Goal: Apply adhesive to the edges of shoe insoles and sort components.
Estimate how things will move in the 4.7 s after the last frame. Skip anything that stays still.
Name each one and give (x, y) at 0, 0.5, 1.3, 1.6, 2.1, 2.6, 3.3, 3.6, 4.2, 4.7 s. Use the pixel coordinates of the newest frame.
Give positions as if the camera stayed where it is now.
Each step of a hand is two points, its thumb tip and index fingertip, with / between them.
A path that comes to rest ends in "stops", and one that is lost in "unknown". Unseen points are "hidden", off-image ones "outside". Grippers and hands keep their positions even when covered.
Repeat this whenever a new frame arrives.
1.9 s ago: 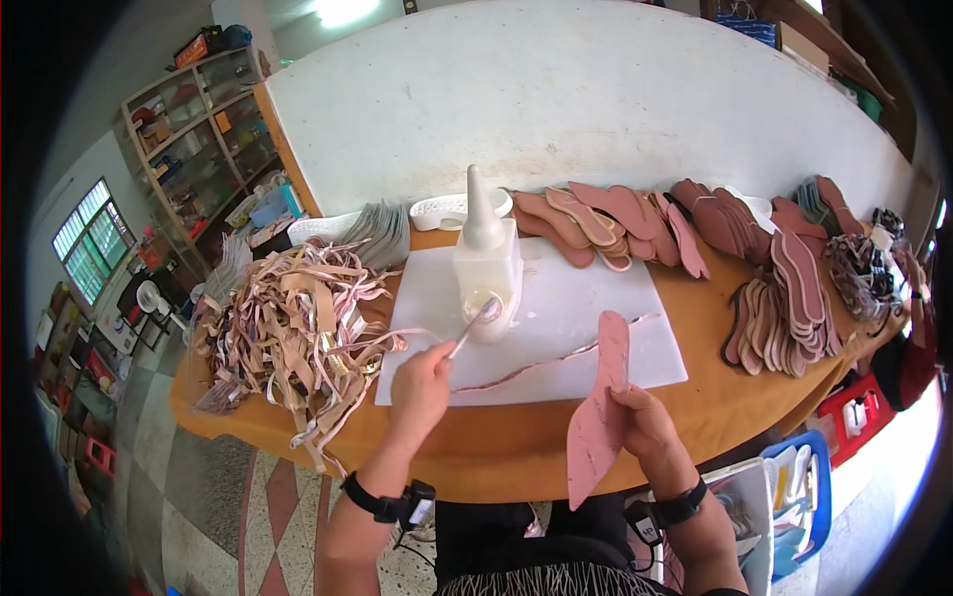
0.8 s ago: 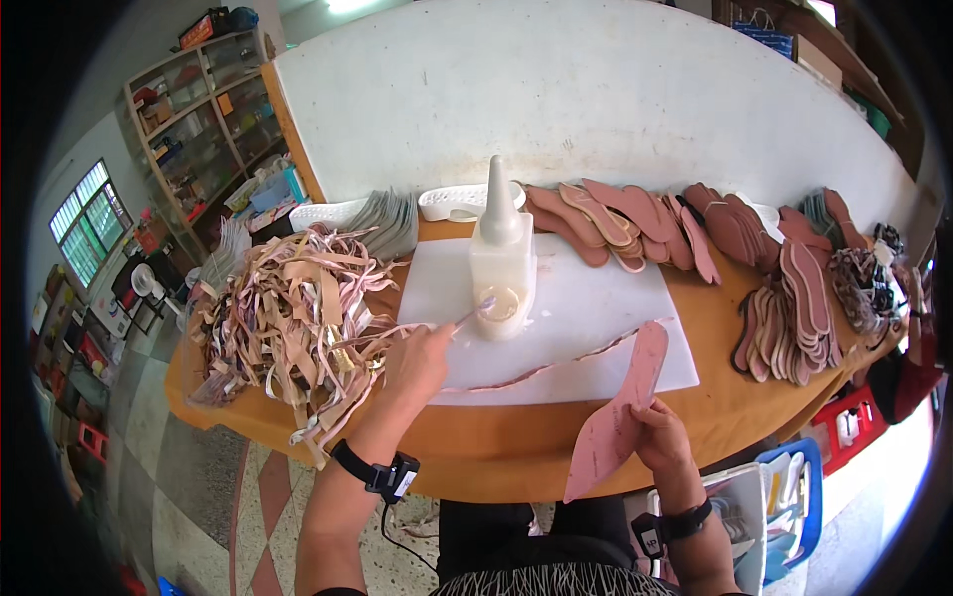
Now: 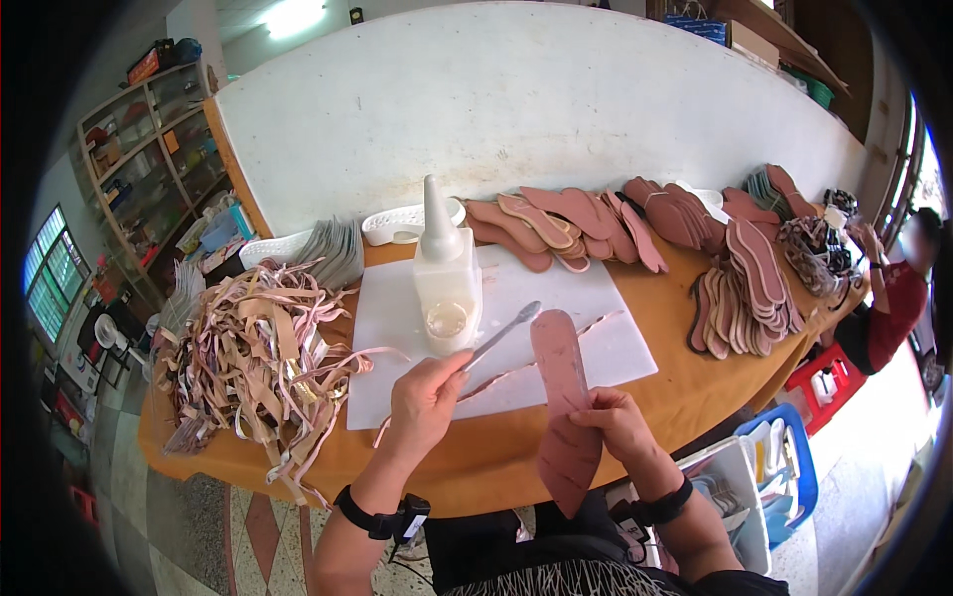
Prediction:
pink pointed insole: (567, 408) (570, 410) (567, 398) (571, 389) (581, 367) (589, 359) (719, 377) (643, 419) (660, 432) (658, 402)
glue toothbrush: (494, 340) (509, 334) (524, 381) (523, 402) (498, 422) (483, 440) (424, 325) (416, 335) stops
pink edging strip: (494, 380) (494, 380) (494, 380) (494, 380) (494, 380) (494, 380) (494, 380) (494, 380) (494, 380) (479, 393)
left hand: (462, 374)/(465, 355) (471, 366)/(480, 346) (495, 416)/(497, 397) (492, 437)/(497, 416) (472, 457)/(475, 435) (453, 470)/(454, 451) (422, 333)/(417, 328) (607, 402)/(608, 404) (653, 423)/(650, 425) (581, 315)/(571, 314)
right hand: (574, 416)/(574, 408) (577, 420)/(580, 413) (577, 391)/(577, 384) (581, 377)/(582, 372) (592, 353)/(590, 349) (613, 349)/(612, 342) (719, 386)/(723, 374) (665, 419)/(664, 420) (688, 424)/(674, 413) (674, 392)/(667, 382)

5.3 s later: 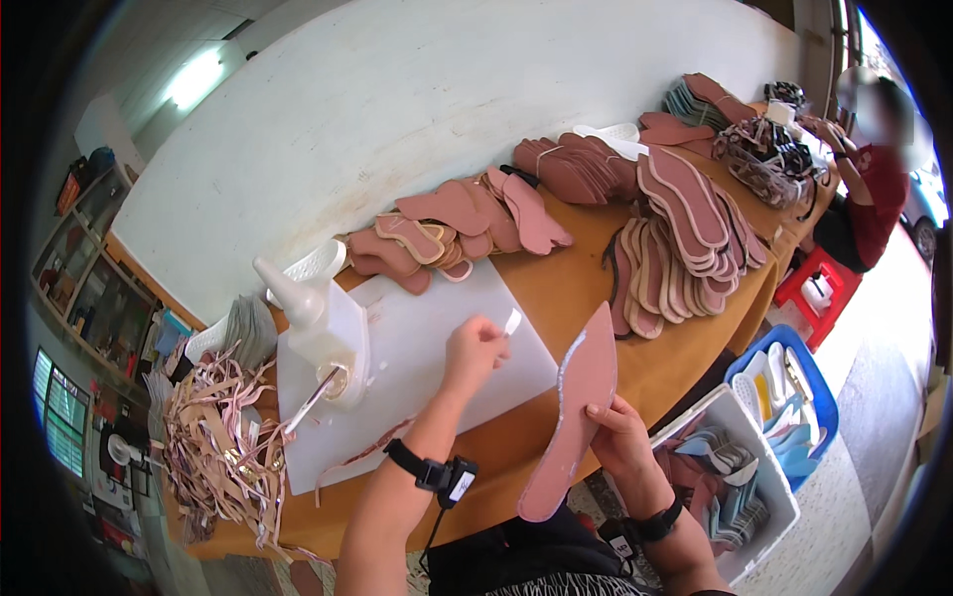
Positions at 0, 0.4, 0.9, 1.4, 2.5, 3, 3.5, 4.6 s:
pink pointed insole: (578, 413) (570, 424) (540, 434) (525, 440) (545, 444) (547, 439) (545, 435) (539, 449)
pink edging strip: (396, 429) (431, 453) (417, 457) (449, 459) (457, 478) (452, 497) (465, 499) (459, 509)
left hand: (506, 340)/(498, 337) (529, 355)/(532, 352) (501, 367)/(506, 356) (479, 377)/(489, 370) (484, 401)/(513, 398) (487, 404)/(489, 417) (506, 408)/(505, 417) (497, 370)/(505, 386)
right hand: (595, 406)/(587, 392) (586, 419)/(577, 402) (555, 437)/(547, 416) (537, 445)/(532, 424) (558, 447)/(553, 427) (563, 442)/(559, 421) (560, 441)/(558, 418) (553, 453)/(548, 434)

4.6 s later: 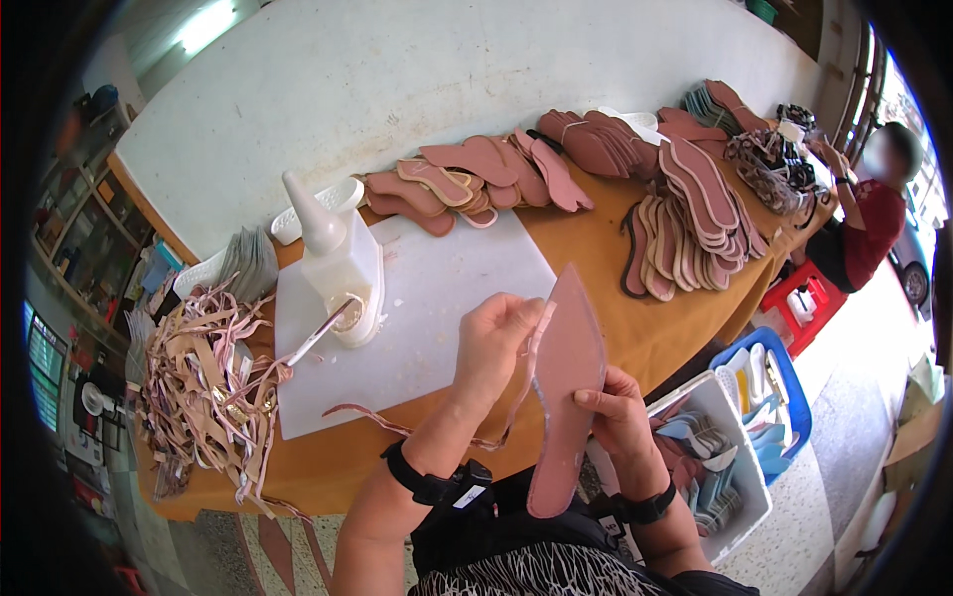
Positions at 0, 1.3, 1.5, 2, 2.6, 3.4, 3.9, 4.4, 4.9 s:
pink pointed insole: (566, 390) (580, 381) (580, 382) (579, 380) (577, 383) (582, 380) (577, 387) stops
pink edging strip: (500, 440) (518, 415) (511, 440) (517, 445) (521, 433) (531, 415) (543, 410) (553, 402) (552, 403)
left hand: (542, 301)/(543, 321) (540, 361)/(545, 362) (544, 368)/(543, 367) (556, 374)/(552, 373) (554, 347)/(551, 362) (545, 376)/(558, 370) (542, 392)/(538, 392) (555, 401)/(553, 404) (550, 403)/(553, 404)
right hand: (580, 394)/(576, 376) (596, 380)/(594, 359) (595, 381)/(593, 359) (592, 381)/(592, 361) (591, 382)/(589, 364) (600, 377)/(598, 361) (595, 383)/(596, 368) stops

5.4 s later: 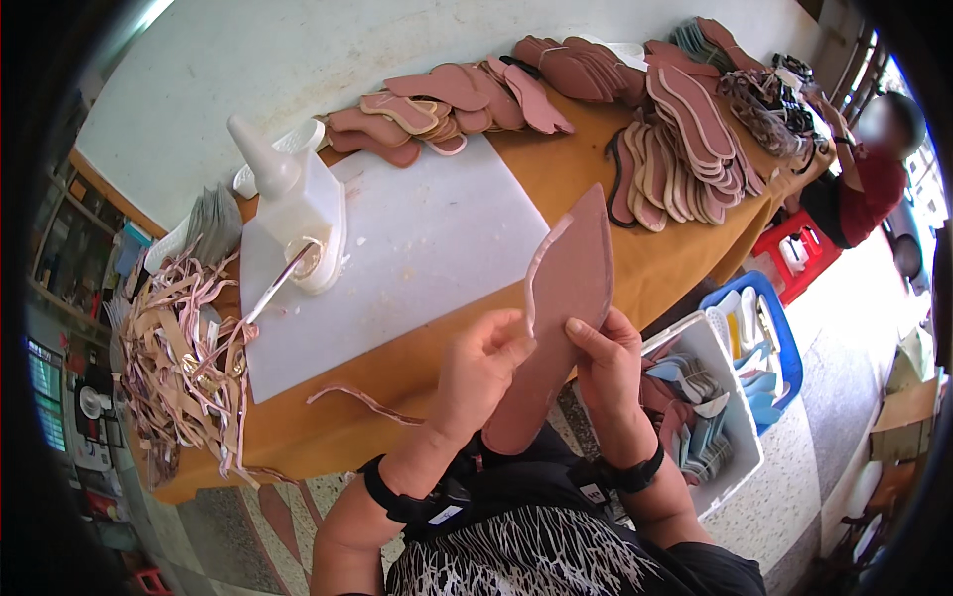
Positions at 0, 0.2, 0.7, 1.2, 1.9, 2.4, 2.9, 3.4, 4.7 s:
pink pointed insole: (557, 322) (558, 319) (566, 320) (568, 318) (577, 324) (572, 322) (575, 325) (588, 318) (576, 286)
pink edging strip: (529, 335) (531, 329) (531, 340) (541, 326) (552, 327) (548, 329) (548, 328) (554, 338) (550, 315)
left hand: (530, 339)/(529, 335) (533, 341)/(529, 324) (541, 343)/(532, 319) (534, 330)/(532, 325) (537, 335)/(546, 327) (542, 355)/(545, 338) (555, 330)/(544, 336) (543, 329)/(543, 334) (548, 311)/(549, 328)
right hand: (574, 322)/(573, 306) (576, 318)/(577, 303) (587, 315)/(586, 298) (588, 317)/(588, 298) (595, 315)/(594, 298) (590, 318)/(590, 303) (593, 323)/(592, 306) (606, 315)/(606, 301) (574, 341)/(568, 328)

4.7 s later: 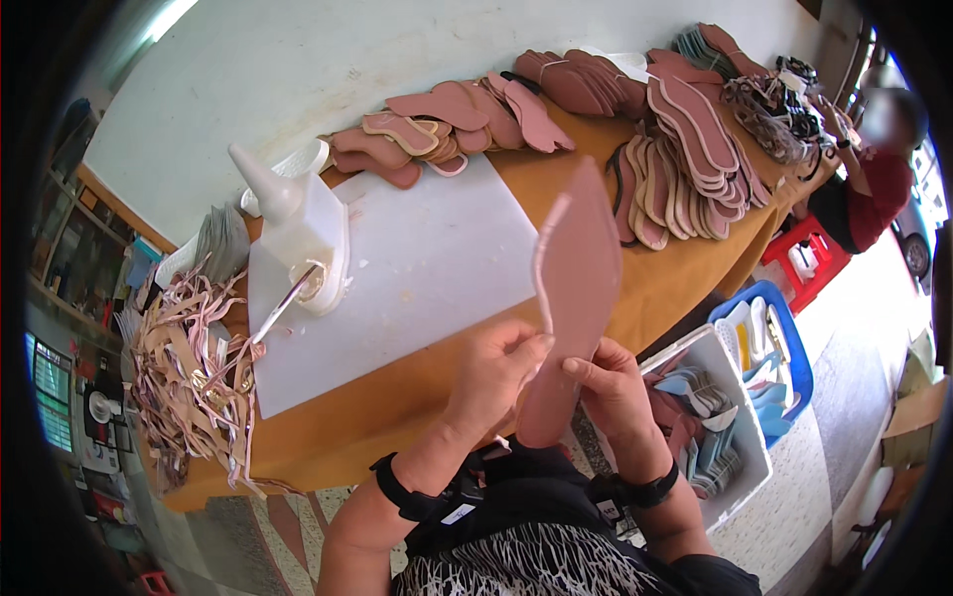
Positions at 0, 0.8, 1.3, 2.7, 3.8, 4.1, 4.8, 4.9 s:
pink pointed insole: (573, 308) (583, 311) (582, 309) (622, 308) (628, 312) (633, 306) (533, 317) (539, 338)
pink edging strip: (546, 338) (538, 364) (538, 367) (536, 379) (524, 373) (520, 364) (460, 314) (470, 329)
left hand: (544, 334)/(546, 351) (530, 360)/(532, 352) (531, 371)/(530, 374) (526, 379)/(527, 380) (509, 375)/(512, 390) (508, 369)/(513, 373) (443, 325)/(443, 332) (452, 334)/(451, 341)
right hand: (571, 363)/(566, 350) (577, 359)/(573, 343) (573, 361)/(570, 344) (591, 321)/(585, 307) (603, 307)/(596, 294) (612, 299)/(598, 286) (499, 372)/(502, 336) (497, 323)/(502, 294)

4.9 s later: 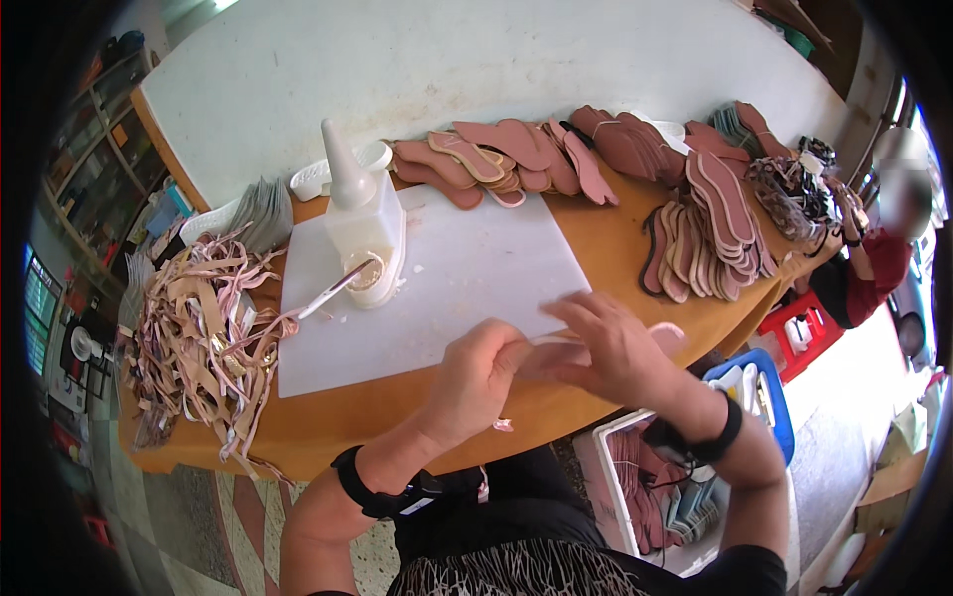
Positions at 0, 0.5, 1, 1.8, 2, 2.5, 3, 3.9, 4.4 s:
pink pointed insole: (596, 355) (595, 381) (575, 400) (522, 401) (519, 389) (525, 387) (529, 383) (544, 385) (555, 357)
pink edging strip: (536, 340) (531, 348) (537, 331) (526, 298) (533, 284) (548, 277) (554, 278) (595, 284) (617, 258)
left hand: (521, 342)/(516, 348) (501, 358)/(496, 370) (493, 356)/(499, 356) (500, 329)/(503, 332) (503, 318)/(505, 324) (505, 333)/(506, 334) (519, 335)/(519, 341) (534, 355)/(528, 356) (530, 350)/(528, 351)
right hand: (563, 337)/(571, 314) (558, 367)/(551, 365) (551, 362)/(541, 355) (525, 333)/(519, 322) (530, 319)/(525, 309) (546, 311)/(538, 302) (551, 312)/(543, 302) (573, 306)/(570, 303) (556, 320)/(551, 319)

